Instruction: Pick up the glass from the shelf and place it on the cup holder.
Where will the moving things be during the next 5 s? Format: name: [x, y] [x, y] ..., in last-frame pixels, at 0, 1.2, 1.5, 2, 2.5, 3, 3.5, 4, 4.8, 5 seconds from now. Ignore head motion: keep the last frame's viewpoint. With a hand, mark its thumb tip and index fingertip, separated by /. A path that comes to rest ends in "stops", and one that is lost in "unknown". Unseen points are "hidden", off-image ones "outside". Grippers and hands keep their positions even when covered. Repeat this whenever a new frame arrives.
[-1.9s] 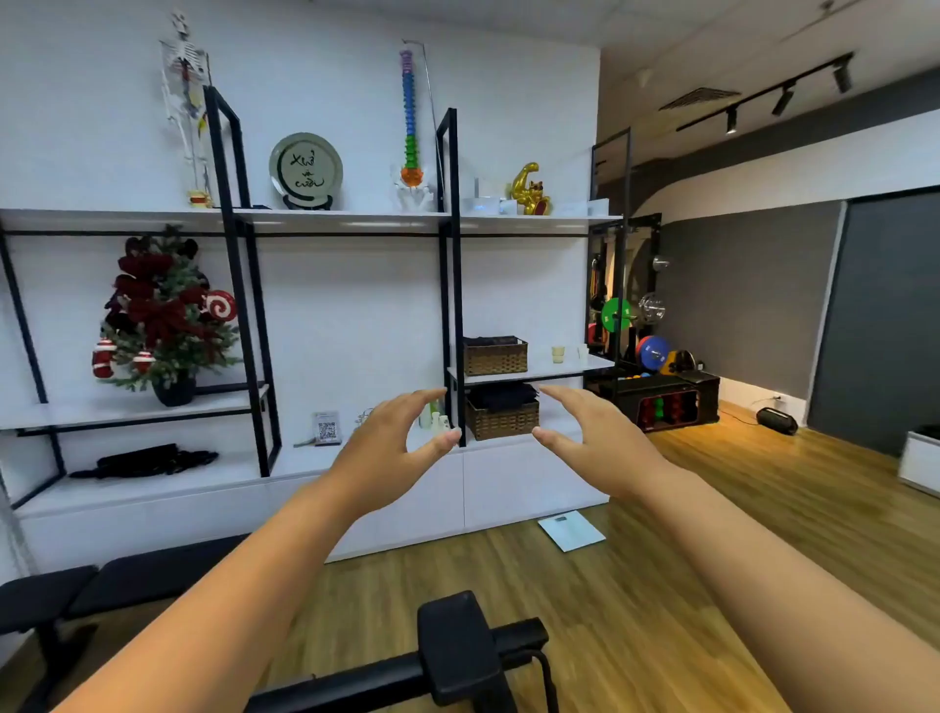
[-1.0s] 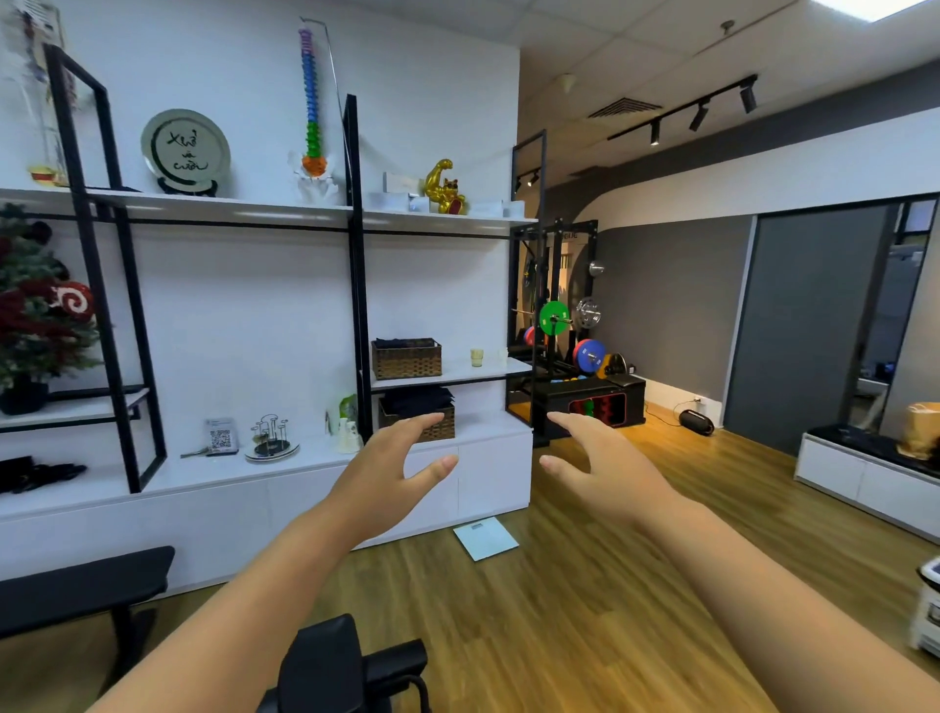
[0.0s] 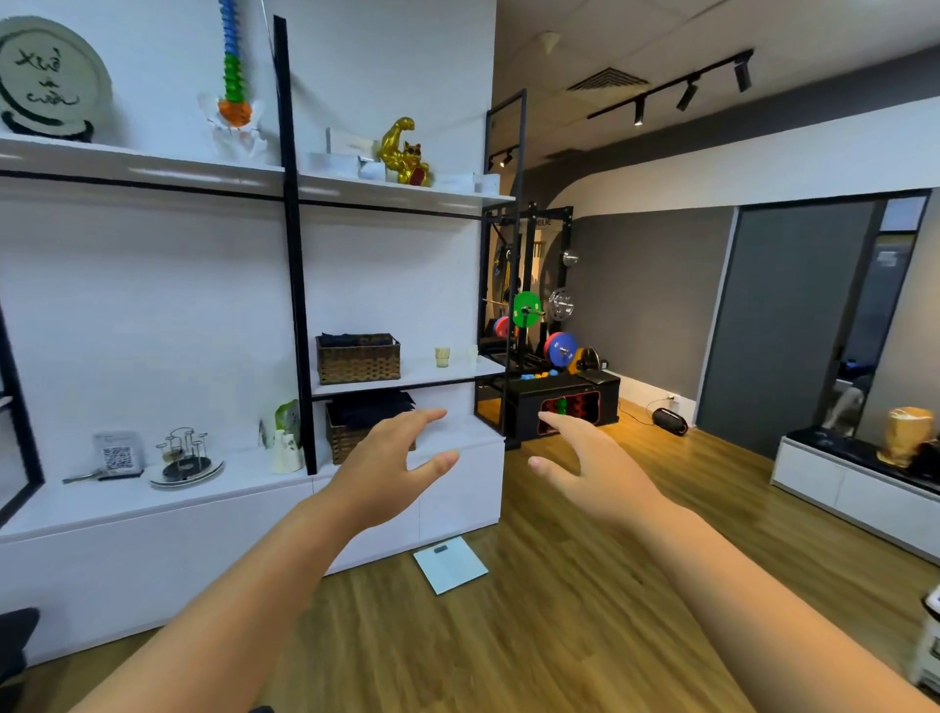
left hand: [454, 449]/[445, 405] [511, 369]/[500, 349] [488, 360]/[480, 343] [458, 345]/[454, 331] [453, 329]/[448, 316] [448, 323]/[443, 312] [434, 322]/[431, 313] [431, 332]/[427, 325] [435, 359]/[427, 355] [435, 359]/[426, 355]
right hand: [531, 454]/[541, 405] [541, 372]/[540, 352] [521, 361]/[522, 343] [488, 342]/[492, 330] [481, 324]/[482, 316] [472, 322]/[471, 315] [454, 326]/[458, 314] [446, 338]/[456, 325] [441, 360]/[449, 352] [438, 360]/[443, 353]

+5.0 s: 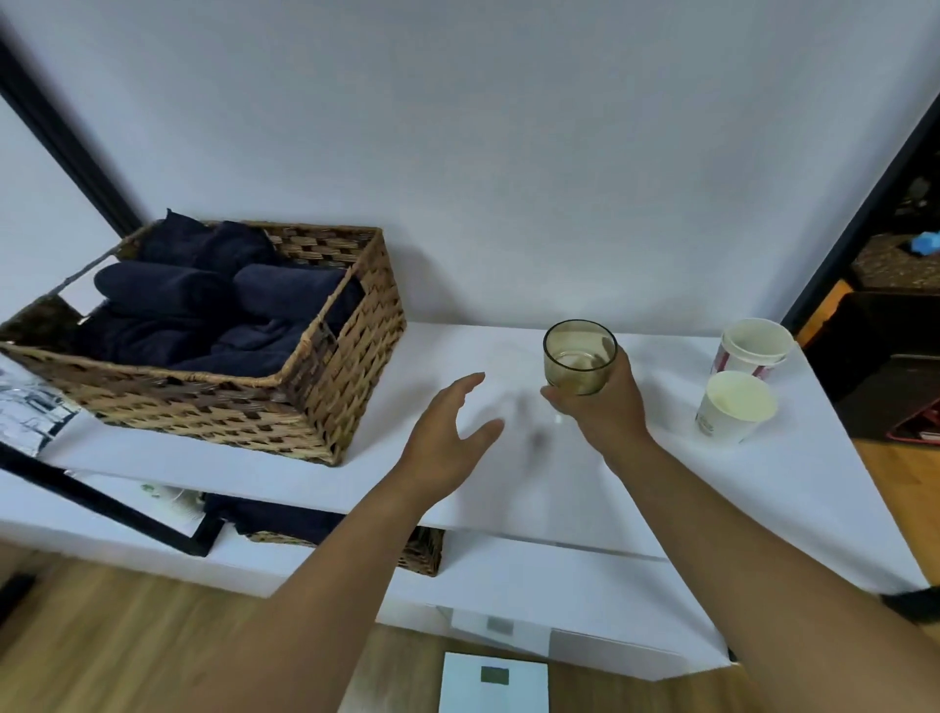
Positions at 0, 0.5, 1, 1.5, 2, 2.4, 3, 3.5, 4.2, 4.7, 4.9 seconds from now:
amber-green tinted glass tumbler: [579, 359] [535, 372] [266, 437] outside hidden hidden outside outside outside outside outside
left hand: [498, 422]/[481, 376] [465, 420]/[447, 372] [197, 570]/[231, 425] outside unknown
right hand: [541, 393]/[592, 346] [507, 418]/[549, 355] [217, 535]/[280, 405] outside unknown

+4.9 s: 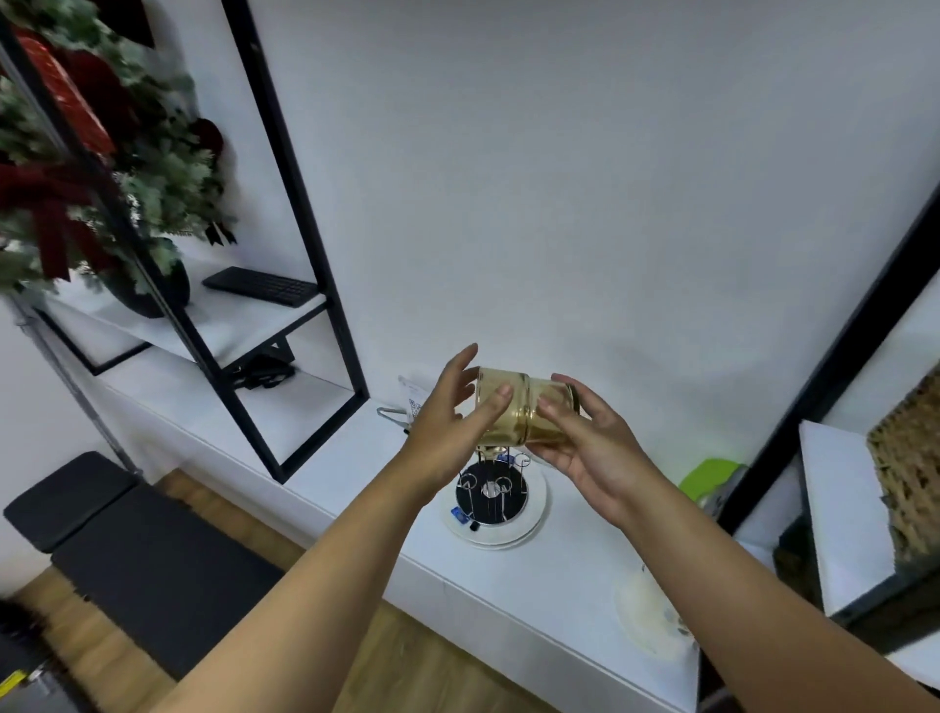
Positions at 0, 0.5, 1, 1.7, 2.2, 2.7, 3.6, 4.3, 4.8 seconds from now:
amber-green tinted glass tumbler: [521, 410] [498, 402] [499, 446] [507, 481] [504, 490] [501, 497] stops
left hand: [510, 386]/[480, 344] [487, 428]/[474, 365] [472, 471]/[466, 408] [478, 497]/[481, 461] [476, 501]/[488, 481] [483, 498]/[493, 485] [483, 503]/[493, 487] [466, 505]/[470, 478] [462, 481]/[462, 448]
right hand: [540, 403]/[548, 380] [487, 398]/[514, 369] [482, 444]/[516, 414] [493, 486]/[518, 439] [490, 492]/[506, 443] [491, 506]/[503, 445] [489, 516]/[500, 455] [492, 498]/[513, 457] [486, 502]/[498, 453]

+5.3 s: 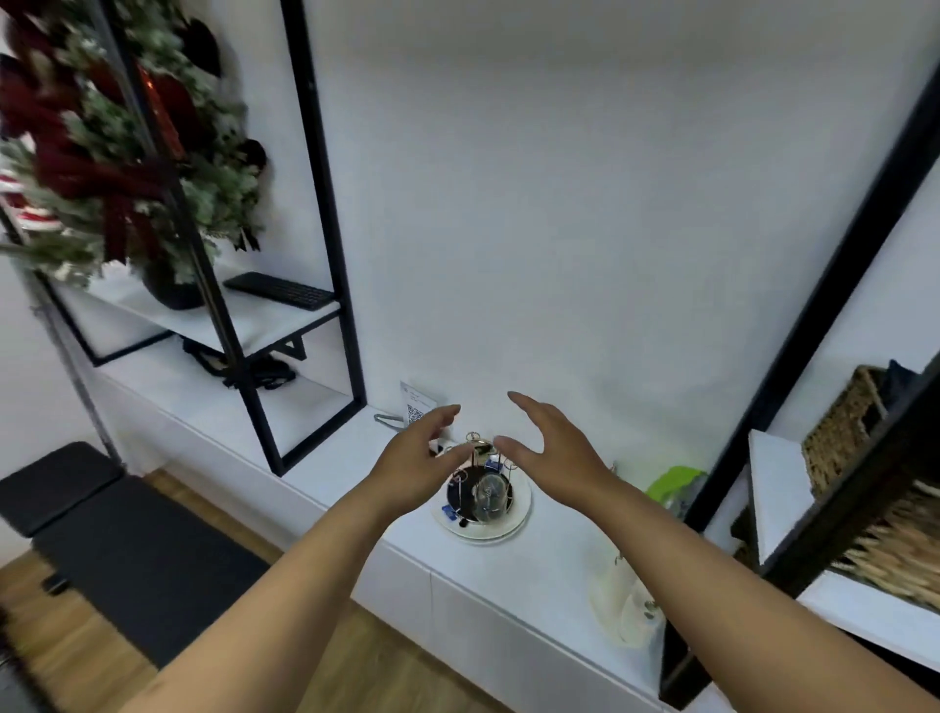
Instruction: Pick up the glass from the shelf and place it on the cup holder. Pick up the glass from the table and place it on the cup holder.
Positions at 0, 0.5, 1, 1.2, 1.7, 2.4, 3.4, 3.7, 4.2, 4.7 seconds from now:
left hand: [467, 441]/[455, 404] [409, 418]/[395, 362] [380, 469]/[358, 383] [384, 510]/[351, 408] unknown
right hand: [498, 434]/[510, 387] [458, 403]/[476, 345] [447, 451]/[467, 366] [467, 478]/[477, 378] outside unknown

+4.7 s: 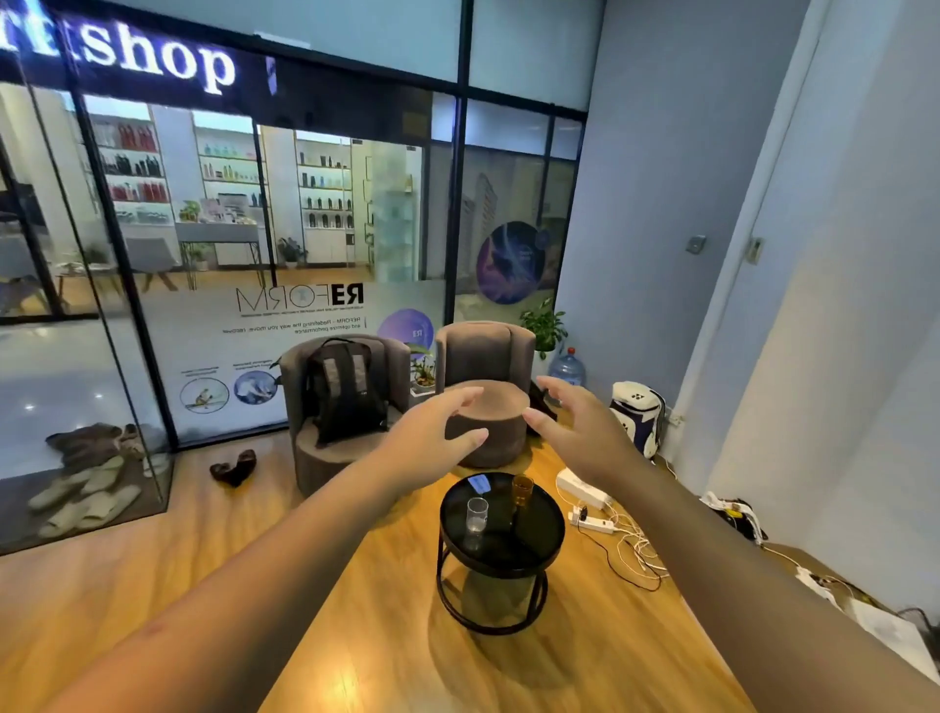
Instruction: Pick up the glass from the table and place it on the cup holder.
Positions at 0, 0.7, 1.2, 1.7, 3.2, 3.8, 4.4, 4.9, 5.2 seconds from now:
clear drinking glass: [476, 515] [476, 515] [476, 515] [476, 515] [477, 513] [475, 448] [473, 400] [371, 380] [251, 446]
left hand: [483, 431]/[477, 383] [466, 411]/[459, 382] [479, 429]/[467, 405] [472, 471]/[458, 451] [489, 516]/[474, 504] [485, 451]/[474, 437] [492, 403]/[472, 385] [399, 380]/[354, 363] [271, 430]/[188, 432]
right hand: [526, 407]/[536, 373] [486, 387]/[493, 369] [501, 404]/[506, 392] [493, 443]/[501, 430] [498, 524]/[511, 509] [486, 465]/[494, 447] [476, 412]/[475, 389] [377, 411]/[360, 379] [265, 476]/[249, 435]

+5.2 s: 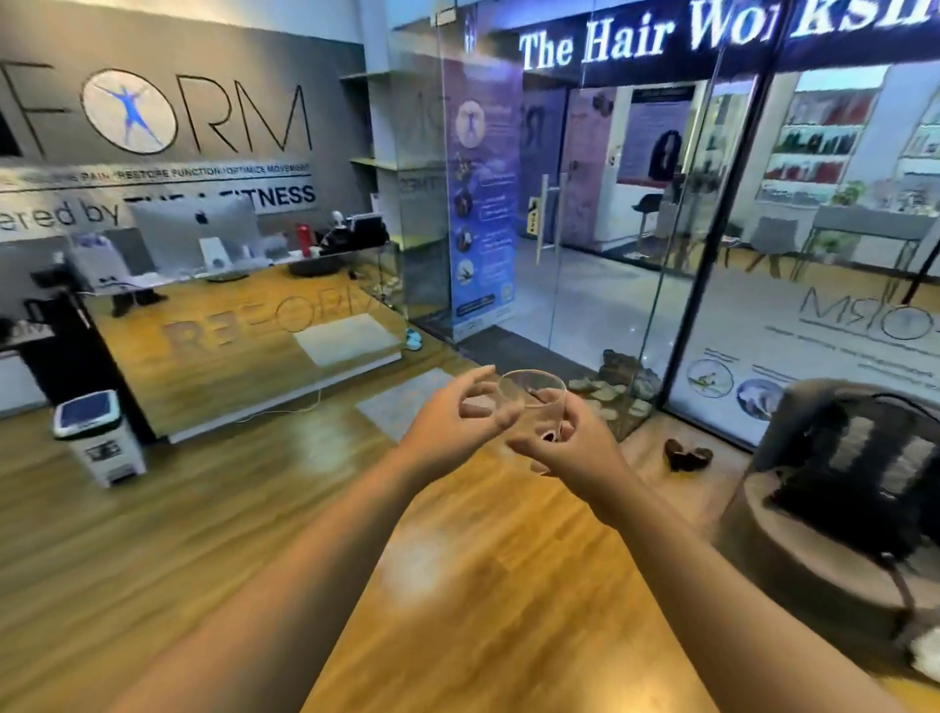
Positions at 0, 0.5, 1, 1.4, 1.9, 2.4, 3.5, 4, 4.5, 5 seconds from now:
clear drinking glass: [532, 412] [201, 418] outside outside hidden hidden hidden hidden hidden hidden
left hand: [527, 406]/[497, 365] [84, 459]/[98, 440] outside outside unknown
right hand: [505, 443]/[531, 400] [151, 441]/[213, 387] outside outside unknown

